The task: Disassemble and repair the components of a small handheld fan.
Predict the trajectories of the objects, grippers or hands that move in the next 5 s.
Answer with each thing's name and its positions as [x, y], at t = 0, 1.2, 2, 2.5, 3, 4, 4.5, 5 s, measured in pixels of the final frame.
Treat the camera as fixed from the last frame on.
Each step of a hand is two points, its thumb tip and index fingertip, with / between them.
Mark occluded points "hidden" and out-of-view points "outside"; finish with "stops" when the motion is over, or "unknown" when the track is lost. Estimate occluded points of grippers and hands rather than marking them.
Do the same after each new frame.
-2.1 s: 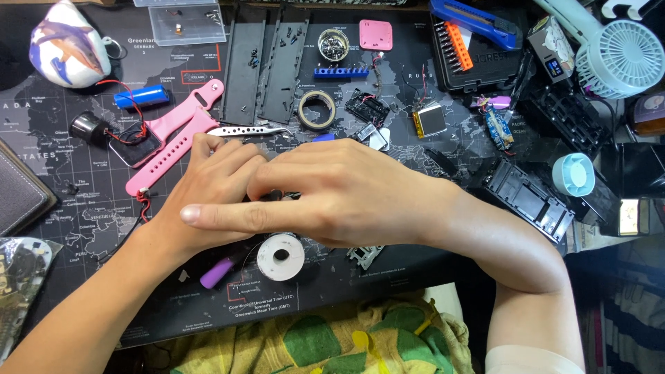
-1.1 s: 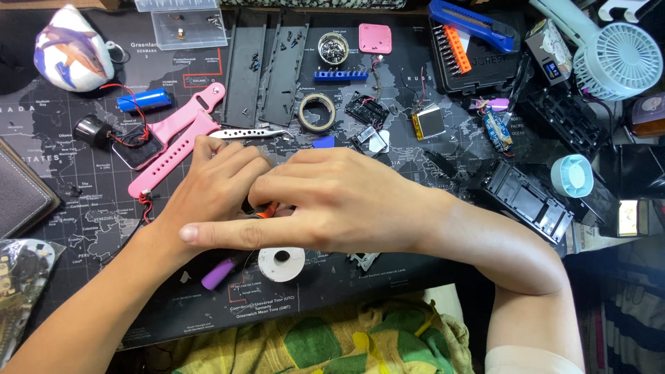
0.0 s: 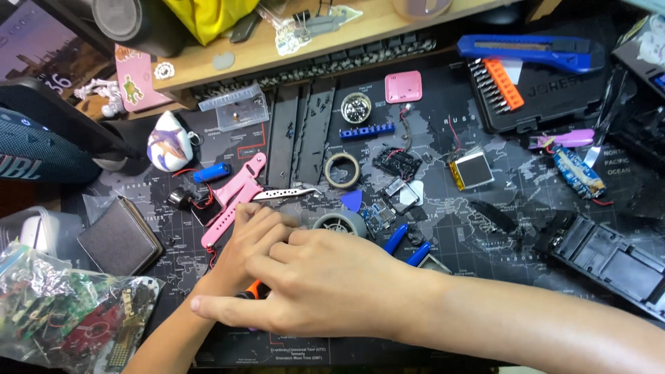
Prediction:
grey handheld fan body: [338, 225] hidden [294, 255] [308, 252] [324, 249] [318, 230] [297, 230] [317, 228]
orange and black screwdriver: [255, 290] hidden hidden hidden hidden [248, 265] [262, 259] [253, 258]
left hand: [283, 232]/[294, 241] [310, 271]/[300, 249] [310, 253]/[293, 239] [309, 255]/[293, 235] [302, 250]/[284, 247] [308, 250]/[288, 241] [282, 229]/[284, 247] [307, 253]/[290, 243]
right hand: [259, 279]/[190, 304] [292, 287]/[210, 283] [256, 272]/[207, 274] [253, 274]/[202, 273] [257, 275]/[213, 281] [251, 285]/[241, 274] [265, 284]/[257, 273] [262, 278]/[244, 261]

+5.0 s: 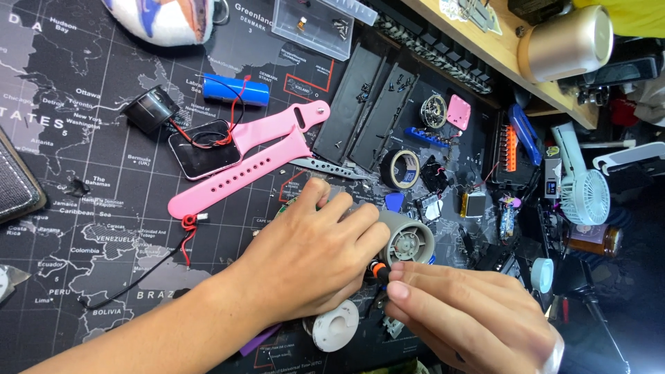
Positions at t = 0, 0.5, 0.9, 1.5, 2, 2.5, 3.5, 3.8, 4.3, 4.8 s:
orange and black screwdriver: [382, 274] [385, 271] [383, 273] [410, 298] [422, 304] [584, 295] [582, 286] [582, 288] [592, 299] [594, 302]
left hand: [360, 258]/[356, 245] [360, 265]/[358, 240] [360, 263]/[359, 239] [361, 263]/[356, 237] [361, 259]/[356, 236] [356, 257]/[356, 237] [356, 259]/[337, 242] stops
right hand: [392, 303]/[397, 283] [392, 297]/[398, 277] [395, 307]/[388, 291] [395, 296]/[401, 281] [382, 285]/[402, 268] [532, 275]/[653, 263] [519, 270]/[636, 252] [515, 275]/[630, 255] [519, 285]/[636, 261] [520, 287]/[642, 264]

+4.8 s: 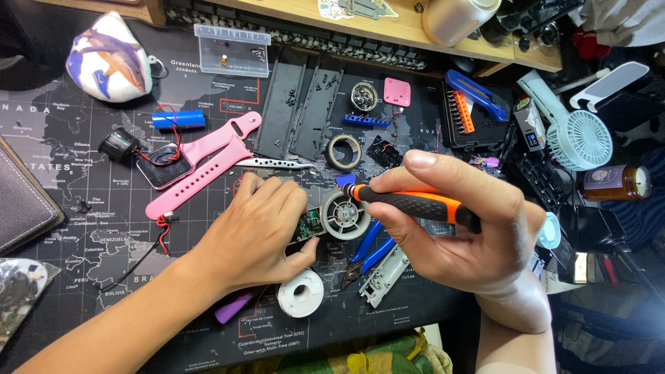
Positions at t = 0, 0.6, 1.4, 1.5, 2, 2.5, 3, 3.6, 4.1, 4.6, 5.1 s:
grey handheld fan body: [344, 214] [343, 215] [345, 221] [345, 219] [307, 133] [260, 107] [238, 90] [236, 108] [275, 150] [239, 140] [231, 150]
orange and black screwdriver: [414, 204] [414, 206] [430, 206] [430, 202] [559, 170] [453, 169] [432, 173] [428, 180] stops
left hand: [315, 238]/[290, 220] [310, 239]/[289, 224] [307, 248]/[298, 221] [309, 243]/[300, 218] [283, 187]/[291, 165] [237, 161]/[275, 121] [213, 142]/[277, 136] [211, 150]/[284, 141] [294, 201]/[281, 159] [223, 188]/[279, 173] [219, 185]/[280, 194]
right hand: [370, 209]/[422, 160] [370, 209]/[426, 167] [379, 203]/[442, 160] [381, 198]/[446, 157] [531, 154]/outside [433, 164]/[507, 121] [409, 171]/[475, 123] [408, 183]/[467, 135] [415, 183]/[470, 132] [415, 181]/[469, 130] [411, 179]/[466, 130]

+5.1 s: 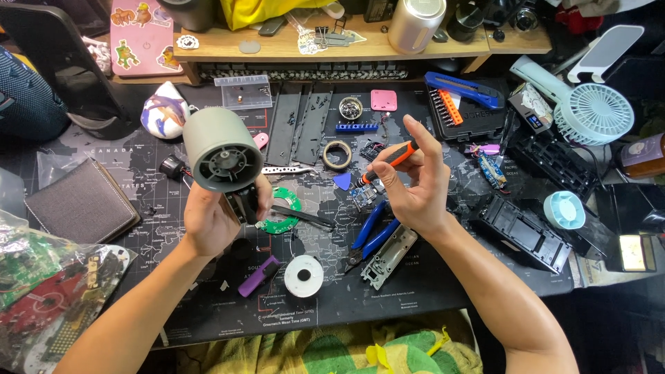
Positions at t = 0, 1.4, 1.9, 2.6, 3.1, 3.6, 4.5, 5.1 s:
grey handheld fan body: [222, 153] hidden hidden [215, 120] [229, 133] [239, 141] [225, 135] [215, 151]
orange and black screwdriver: [389, 162] [442, 164] [420, 164] [420, 168] [391, 173] [386, 176] [453, 153] hidden
right hand: [374, 165]/[408, 116] [399, 157]/[427, 110] [381, 166]/[405, 120] [385, 160]/[408, 114] [374, 171]/[398, 125] [373, 174]/[401, 127] [447, 143]/[465, 103] [308, 249]/[309, 236]

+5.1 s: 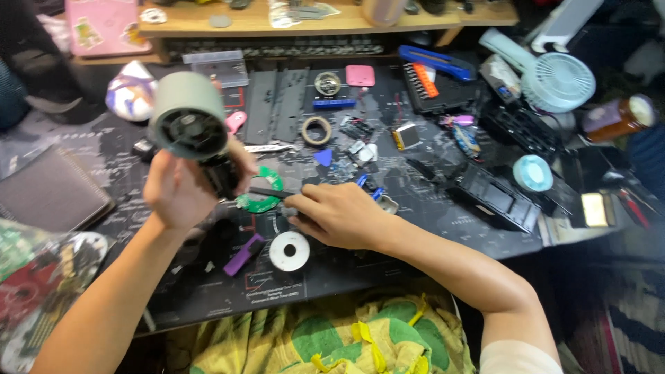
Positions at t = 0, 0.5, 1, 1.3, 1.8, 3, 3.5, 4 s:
grey handheld fan body: [189, 117] [186, 116] [199, 108] [224, 126] [236, 132] stops
small black fan impeller: hidden hidden [234, 206] [254, 151] [251, 147] [257, 147] [249, 148] [251, 146]
left hand: [167, 136]/[247, 118] [136, 139]/[241, 132] [160, 122]/[235, 116] [190, 138]/[237, 118] [214, 159]/[232, 106] [240, 181]/[239, 128] [243, 165]/[242, 133] [244, 169]/[239, 138]
right hand: [292, 219]/[292, 206] [235, 223]/[237, 209] [240, 216]/[219, 194] [254, 162]/[250, 134] [259, 156]/[253, 136] stops

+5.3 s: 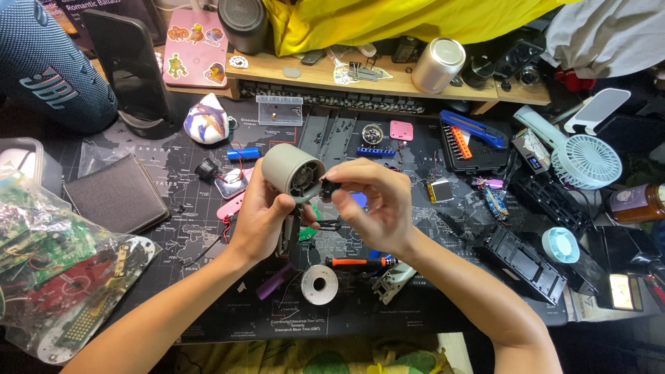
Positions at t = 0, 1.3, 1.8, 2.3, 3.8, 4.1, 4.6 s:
grey handheld fan body: [293, 172] [296, 176] [299, 177] [300, 177] [301, 188] stops
small black fan impeller: [329, 189] [313, 187] [317, 189] [317, 187] [302, 196] stops
left hand: [288, 200]/[295, 168] [311, 208]/[303, 158] [312, 213]/[301, 158] [312, 210]/[305, 171] [299, 199]/[297, 160] [299, 202]/[299, 159] [299, 205]/[297, 166]
right hand: [332, 192]/[329, 172] [312, 198]/[313, 179] [315, 197]/[321, 181] [315, 194]/[323, 181] [307, 205]/[304, 155] [305, 206]/[304, 155] [306, 212]/[306, 156]

